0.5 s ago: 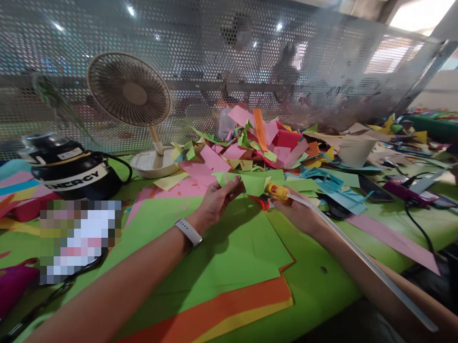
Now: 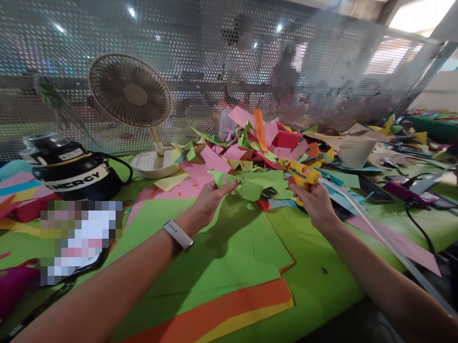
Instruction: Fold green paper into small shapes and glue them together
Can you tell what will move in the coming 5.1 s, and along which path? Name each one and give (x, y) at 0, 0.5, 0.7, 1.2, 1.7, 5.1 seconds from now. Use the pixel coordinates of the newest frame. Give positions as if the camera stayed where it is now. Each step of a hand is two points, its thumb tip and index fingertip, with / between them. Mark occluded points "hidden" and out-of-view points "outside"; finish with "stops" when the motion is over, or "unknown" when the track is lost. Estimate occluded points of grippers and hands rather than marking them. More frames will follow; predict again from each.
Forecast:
folded green paper with pink dots: (235, 185) (207, 207) (197, 212) stops
yellow hot glue gun: (301, 172) (283, 183) (253, 203) (254, 213) hidden (259, 190)
left hand: (240, 183)/(236, 184) (215, 206)/(208, 211) (207, 214)/(204, 217) (206, 217)/(205, 219) (205, 216)/(204, 219) (203, 214)/(200, 214)
right hand: (288, 184)/(288, 181) (268, 198)/(264, 196) (242, 220)/(241, 216) (237, 225)/(241, 226) unknown

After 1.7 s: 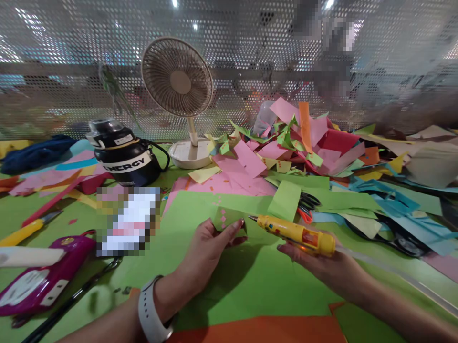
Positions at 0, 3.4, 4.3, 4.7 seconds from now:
yellow hot glue gun: hidden (304, 200) (311, 199) (294, 190)

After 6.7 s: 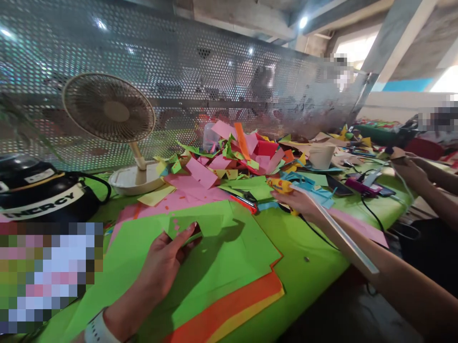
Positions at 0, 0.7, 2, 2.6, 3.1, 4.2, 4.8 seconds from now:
folded green paper with pink dots: (193, 226) (182, 218) (117, 223) (164, 232) (180, 230) (189, 233) (188, 233)
yellow hot glue gun: (248, 195) (255, 201) stops
left hand: (196, 227)/(191, 226) (185, 218)/(178, 220) (122, 221)/(115, 222) (167, 229)/(163, 234) (188, 228)/(188, 228) (194, 233)/(196, 235) (194, 233)/(196, 232)

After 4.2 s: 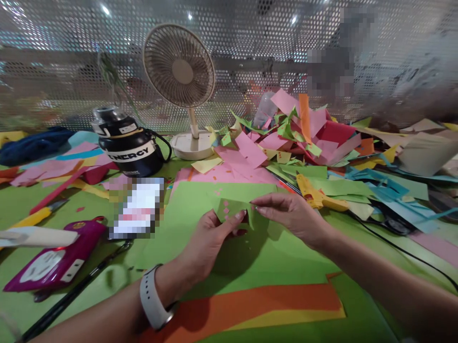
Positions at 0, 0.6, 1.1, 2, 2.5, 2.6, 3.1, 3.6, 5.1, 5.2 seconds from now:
folded green paper with pink dots: (240, 212) (239, 212) (240, 213) (244, 217) (247, 219) (247, 218) (238, 212) (232, 210) (227, 207) (227, 207)
yellow hot glue gun: (311, 193) (311, 193) (311, 193) (311, 193) (311, 193) (311, 193) (311, 193) (313, 196) (298, 218) (297, 219)
left hand: (247, 214)/(246, 216) (247, 215)/(247, 213) (252, 216)/(250, 219) (256, 224)/(250, 229) (257, 227)/(252, 228) (256, 227)/(251, 225) (243, 215)/(240, 209) (247, 218)/(242, 209) (244, 217)/(235, 217) (245, 217)/(235, 218)
right hand: (257, 211)/(249, 206) (257, 212)/(252, 207) (256, 213)/(249, 204) (252, 216)/(244, 200) (253, 219)/(243, 195) (256, 215)/(246, 189) (343, 206)/(326, 183) (326, 206)/(317, 194) (279, 234)/(277, 229) (279, 234)/(276, 228)

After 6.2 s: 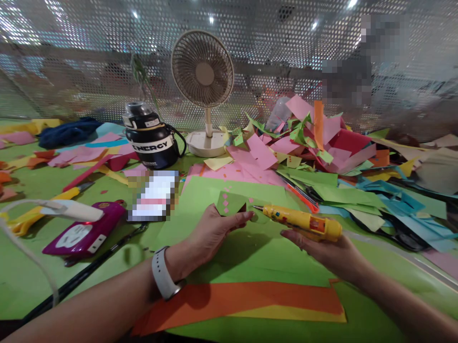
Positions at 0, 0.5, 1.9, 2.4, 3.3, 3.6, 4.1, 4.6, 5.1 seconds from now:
folded green paper with pink dots: (238, 203) (238, 203) (232, 197) (217, 180) (188, 171) (189, 172) (202, 183) (245, 197) (246, 203)
yellow hot glue gun: (302, 222) (302, 222) (310, 217) (321, 205) stops
left hand: (255, 216)/(248, 213) (255, 215)/(247, 212) (248, 207)/(243, 201) (228, 187)/(223, 184) (203, 176)/(194, 175) (205, 176)/(195, 177) (215, 185)/(206, 184) (260, 210)/(251, 208) (264, 214)/(258, 212)
right hand: (283, 234)/(279, 229) (284, 234)/(280, 229) (311, 227)/(307, 221) (336, 217)/(320, 199) (227, 206)/(224, 185) (215, 215)/(215, 189) (269, 179)/(246, 183) (286, 201)/(263, 195) (269, 227)/(257, 200)

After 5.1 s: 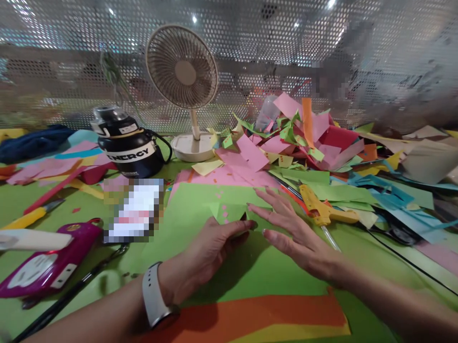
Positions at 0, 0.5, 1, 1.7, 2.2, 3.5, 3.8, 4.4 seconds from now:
folded green paper with pink dots: (238, 212) (236, 212) (233, 213) (235, 213) (235, 214) (242, 220) stops
right hand: (263, 238)/(249, 208) (259, 249)/(246, 210) (257, 254)/(249, 205) (253, 258)/(246, 207) (256, 252)/(246, 208) (267, 221)/(258, 198) stops

